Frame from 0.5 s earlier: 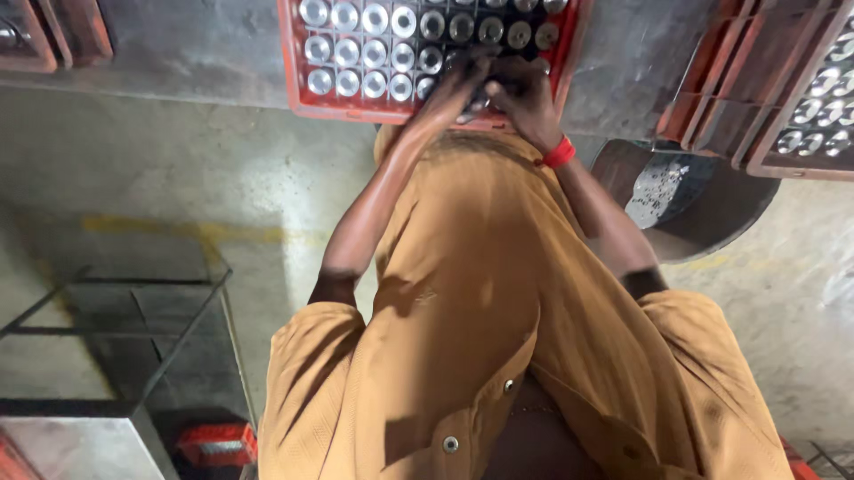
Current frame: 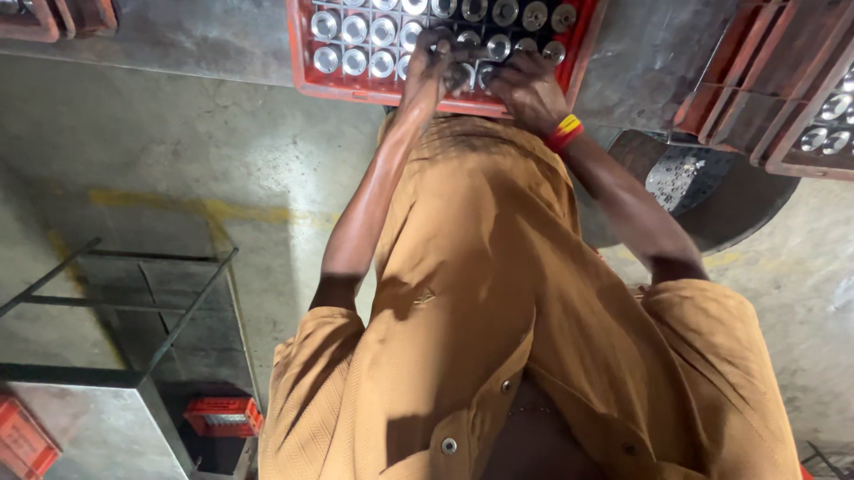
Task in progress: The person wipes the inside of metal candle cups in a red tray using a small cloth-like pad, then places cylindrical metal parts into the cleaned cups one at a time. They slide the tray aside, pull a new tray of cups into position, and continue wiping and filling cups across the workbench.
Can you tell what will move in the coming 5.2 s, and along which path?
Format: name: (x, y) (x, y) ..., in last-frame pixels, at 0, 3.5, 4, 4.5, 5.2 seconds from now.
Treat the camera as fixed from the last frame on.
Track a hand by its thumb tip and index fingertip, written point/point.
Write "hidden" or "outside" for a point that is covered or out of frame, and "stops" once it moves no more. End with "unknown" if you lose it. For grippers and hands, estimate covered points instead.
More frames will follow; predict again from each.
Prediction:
handful of small black caps: hidden hidden (492, 26) (447, 47) (467, 54)
left hand: (449, 34)/(453, 30) outside outside (444, 2)/outside (468, 18)/(489, 17)

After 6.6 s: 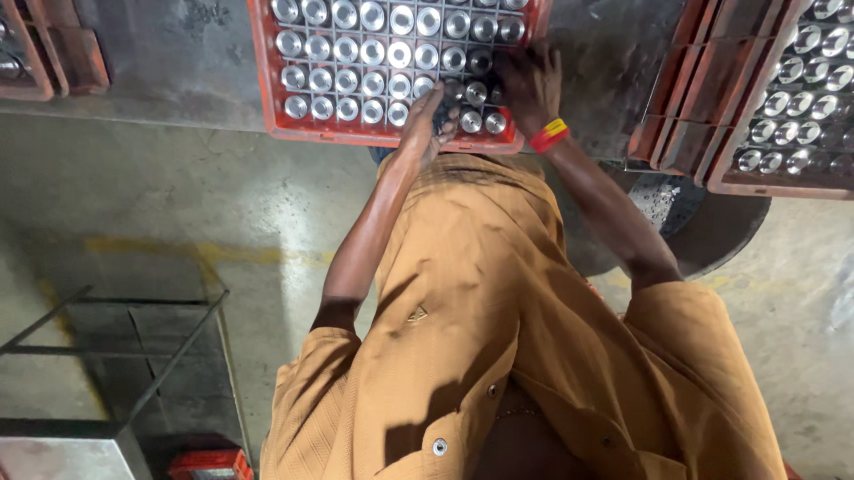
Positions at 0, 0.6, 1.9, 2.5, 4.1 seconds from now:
handful of small black caps: (444, 113) (418, 118) (443, 117) (424, 112) (437, 90)
left hand: (441, 80)/(456, 85) (421, 90)/(432, 96) (451, 84)/(459, 85) (425, 82)/(432, 86) (425, 62)/(436, 57)
right hand: (502, 74)/(503, 57) (496, 106)/(496, 98) (499, 101)/(504, 81) (479, 125)/(483, 120) (509, 84)/(503, 78)

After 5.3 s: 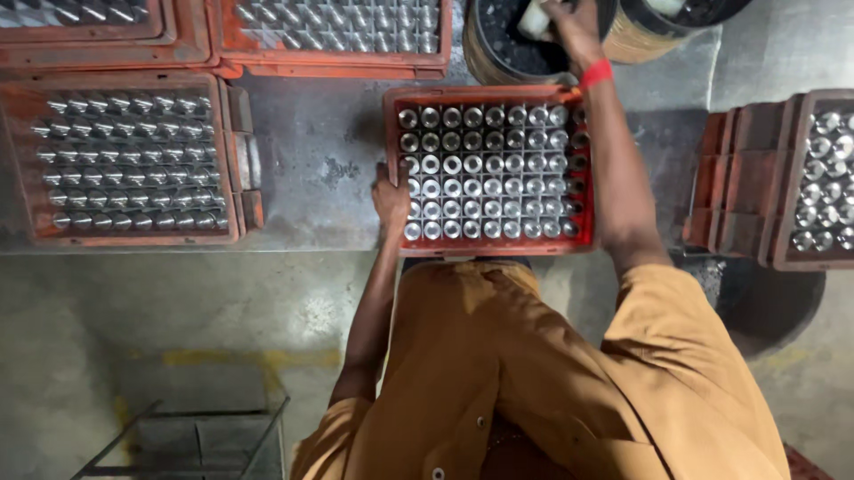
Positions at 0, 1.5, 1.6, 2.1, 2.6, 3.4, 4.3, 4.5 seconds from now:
pale cylindrical tool: hidden (587, 212) (591, 228) (599, 198) (613, 164) (598, 136) (627, 101) (607, 102)
left hand: (405, 153)/(387, 155) (388, 190)/(355, 187) (388, 190)/(356, 186) (389, 189)/(358, 187) (390, 190)/(361, 187) (392, 191)/(365, 187) stops

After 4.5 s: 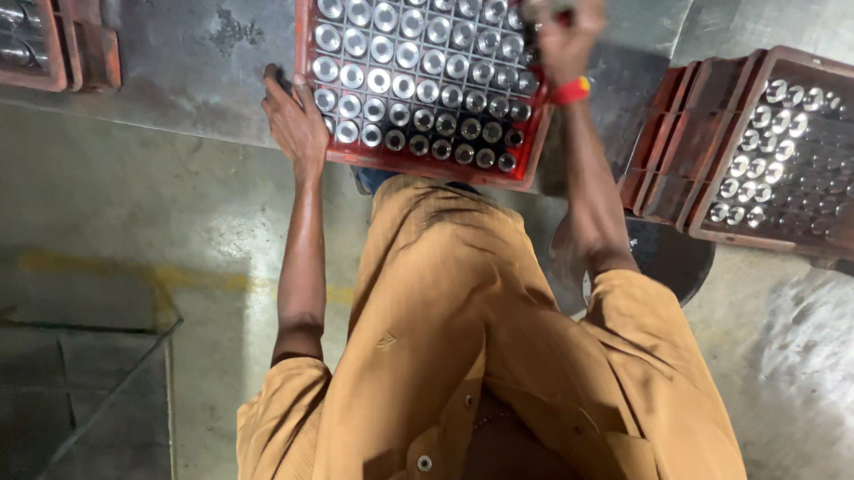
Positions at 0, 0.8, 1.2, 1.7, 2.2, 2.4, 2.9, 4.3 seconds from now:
pale cylindrical tool: (575, 11) outside (537, 8) (517, 29) (515, 65) (470, 94) (497, 104) (505, 129)
left hand: (299, 72)/(272, 62) (302, 74)/(275, 64) (304, 71)/(275, 61) (304, 67)/(274, 57) (304, 62)/(272, 52) (305, 63)/(274, 53) (311, 70)/(282, 59) outside/(299, 1)

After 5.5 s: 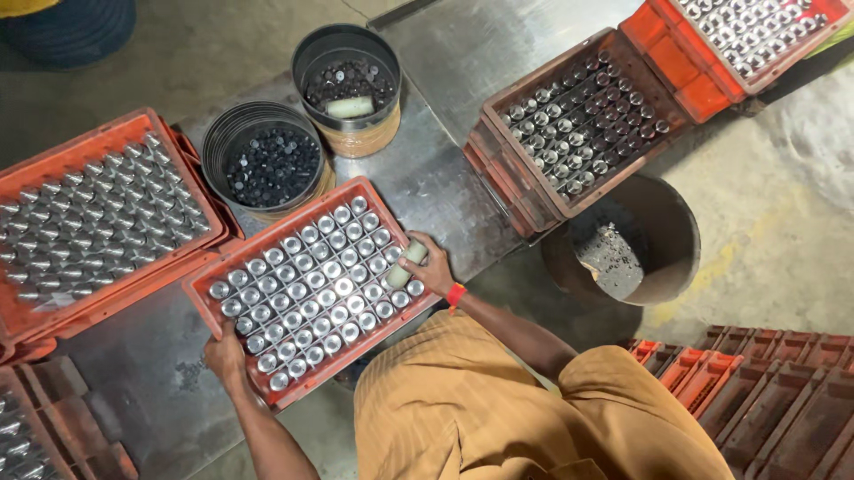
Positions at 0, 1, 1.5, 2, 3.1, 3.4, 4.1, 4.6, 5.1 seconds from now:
pale cylindrical tool: (406, 264) (408, 264) (409, 263) (410, 263) (389, 279) (388, 302) (359, 297) (339, 311) (338, 270)
left hand: (230, 311)/(228, 322) (233, 310)/(227, 321) (230, 307)/(227, 320) (229, 306)/(226, 318) (255, 360)/(243, 368) (261, 356)/(243, 368) (265, 356)/(247, 364) stops
right hand: (398, 260)/(405, 231) (399, 258)/(405, 230) (401, 257)/(409, 229) (399, 253)/(408, 225) (386, 292)/(384, 269) (388, 316)/(378, 300) (359, 307)/(351, 287) (338, 326)/(330, 312) (332, 284)/(325, 262)

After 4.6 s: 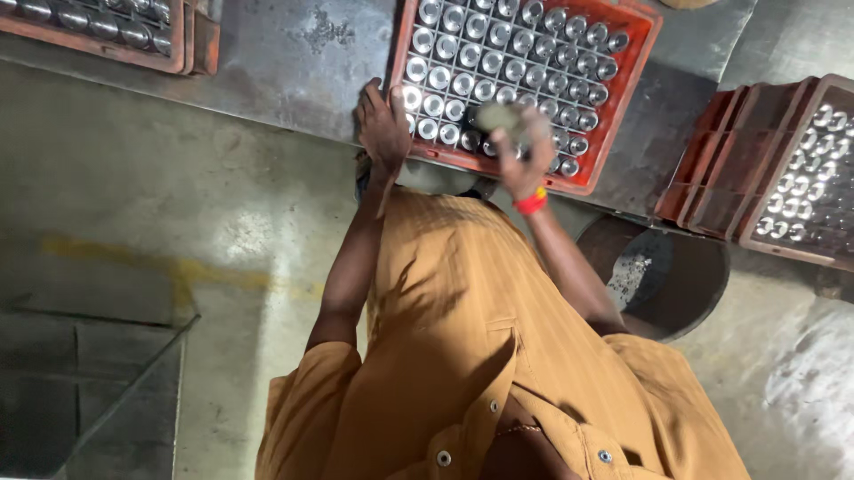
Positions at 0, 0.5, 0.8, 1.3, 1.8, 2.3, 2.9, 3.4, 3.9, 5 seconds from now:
pale cylindrical tool: (504, 119) (539, 81) (538, 56) (554, 33) (550, 24) (558, 4) outside (502, 22) (494, 51) (482, 108)
right hand: (487, 130)/(500, 112) (517, 88)/(540, 63) (517, 66)/(540, 39) (530, 42)/(557, 10) (524, 28)/outside outside outside (487, 23)/outside (482, 50)/(498, 21) (464, 120)/(476, 95)

